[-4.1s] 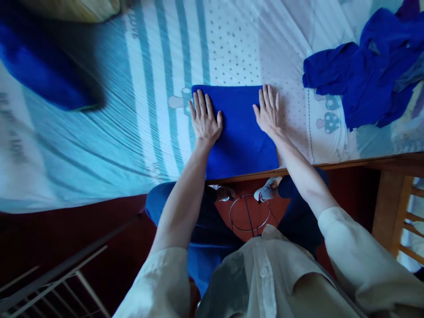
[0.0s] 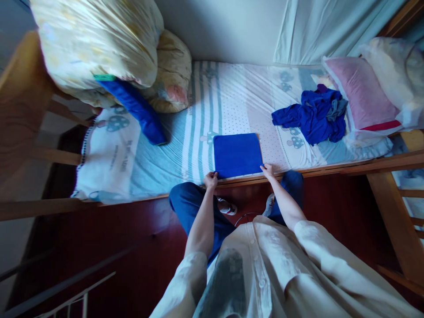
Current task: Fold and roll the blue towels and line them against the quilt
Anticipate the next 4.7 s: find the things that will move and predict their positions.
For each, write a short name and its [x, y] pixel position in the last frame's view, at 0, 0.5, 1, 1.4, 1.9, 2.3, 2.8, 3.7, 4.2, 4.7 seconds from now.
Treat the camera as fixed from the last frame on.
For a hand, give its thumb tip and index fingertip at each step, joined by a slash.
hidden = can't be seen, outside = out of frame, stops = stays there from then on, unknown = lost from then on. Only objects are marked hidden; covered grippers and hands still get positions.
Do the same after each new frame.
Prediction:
right hand: [259, 165]/[264, 169] [259, 165]/[263, 168] [261, 165]/[261, 161] [259, 172]/[255, 165] [258, 168]/[254, 164] [261, 174]/[255, 169] [261, 168]/[258, 165] unknown

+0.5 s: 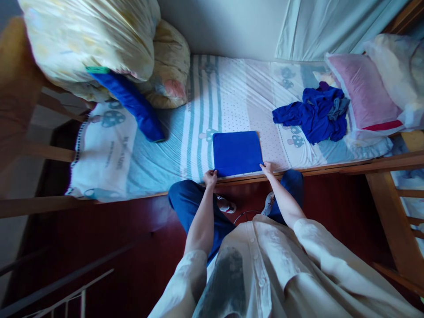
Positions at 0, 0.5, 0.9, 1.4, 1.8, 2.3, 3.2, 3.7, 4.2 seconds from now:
left hand: [215, 170]/[215, 171] [216, 169]/[214, 166] [224, 176]/[223, 167] [218, 174]/[222, 166] [218, 179]/[223, 173] [217, 174]/[219, 169] [214, 168]/[214, 168] stops
right hand: [259, 164]/[263, 167] [261, 163]/[261, 159] [259, 171]/[255, 164] [258, 166]/[254, 163] [261, 172]/[255, 168] [261, 166]/[258, 163] unknown

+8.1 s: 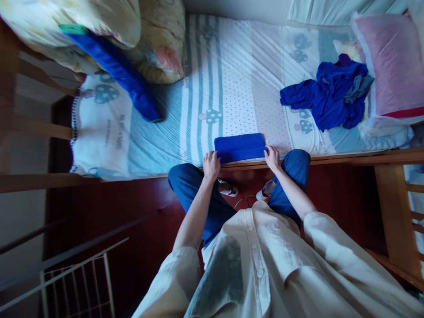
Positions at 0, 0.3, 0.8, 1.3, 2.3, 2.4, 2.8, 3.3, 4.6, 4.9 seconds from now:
blue towel: [240, 148] [240, 147] [240, 147] [241, 153] [240, 148] [240, 147] [240, 147] [239, 147] [210, 126] [179, 109]
left hand: [219, 158]/[218, 152] [228, 163]/[226, 152] [223, 160]/[226, 151] [221, 165]/[227, 158] [215, 148]/[214, 149] [215, 148]/[214, 148] [217, 150]/[215, 146] [220, 147]/[215, 146] [204, 119]/[205, 107] [171, 107]/[149, 93]
right hand: [264, 150]/[263, 146] [261, 159]/[257, 150] [264, 154]/[259, 146] [265, 157]/[260, 153] [261, 145]/[263, 149] [261, 145]/[263, 149] [260, 144]/[263, 148] [261, 144]/[263, 147] [203, 126]/[204, 116] [165, 103]/[173, 98]

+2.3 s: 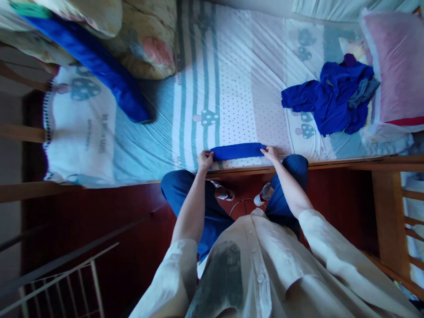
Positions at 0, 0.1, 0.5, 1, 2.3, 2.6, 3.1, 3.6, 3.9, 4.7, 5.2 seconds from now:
blue towel: [238, 152] [238, 152] [238, 152] [238, 151] [206, 136] [172, 115] [103, 56] [111, 48] [117, 51] [117, 60] [117, 60]
left hand: [212, 152]/[210, 152] [212, 152]/[211, 152] [214, 154]/[211, 150] [217, 151]/[212, 150] [199, 129]/[200, 116] [160, 114]/[134, 96] [152, 89]/[129, 83] [154, 84]/[137, 79] [155, 85]/[140, 80] [228, 148]/[229, 135] [237, 158]/[241, 144]
right hand: [260, 149]/[263, 153] [260, 149]/[262, 153] [259, 148]/[262, 152] [261, 149]/[263, 151] [198, 135]/[199, 123] [153, 108]/[163, 101] [58, 47]/[82, 40] [73, 38]/[95, 37] [84, 45]/[106, 42] [202, 116]/[210, 101] [293, 130]/[295, 125]

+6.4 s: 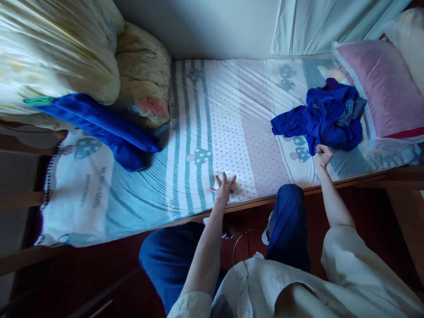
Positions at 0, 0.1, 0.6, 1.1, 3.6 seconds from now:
blue towel: [329, 124] [326, 129] [272, 198] [268, 279] outside
left hand: [231, 189]/[235, 175] [231, 190]/[235, 175] [235, 205]/[239, 191] [235, 297]/[240, 288] unknown
right hand: [315, 148]/[313, 147] [298, 157]/[295, 157] [256, 238]/[250, 242] outside [360, 245]/[339, 223]

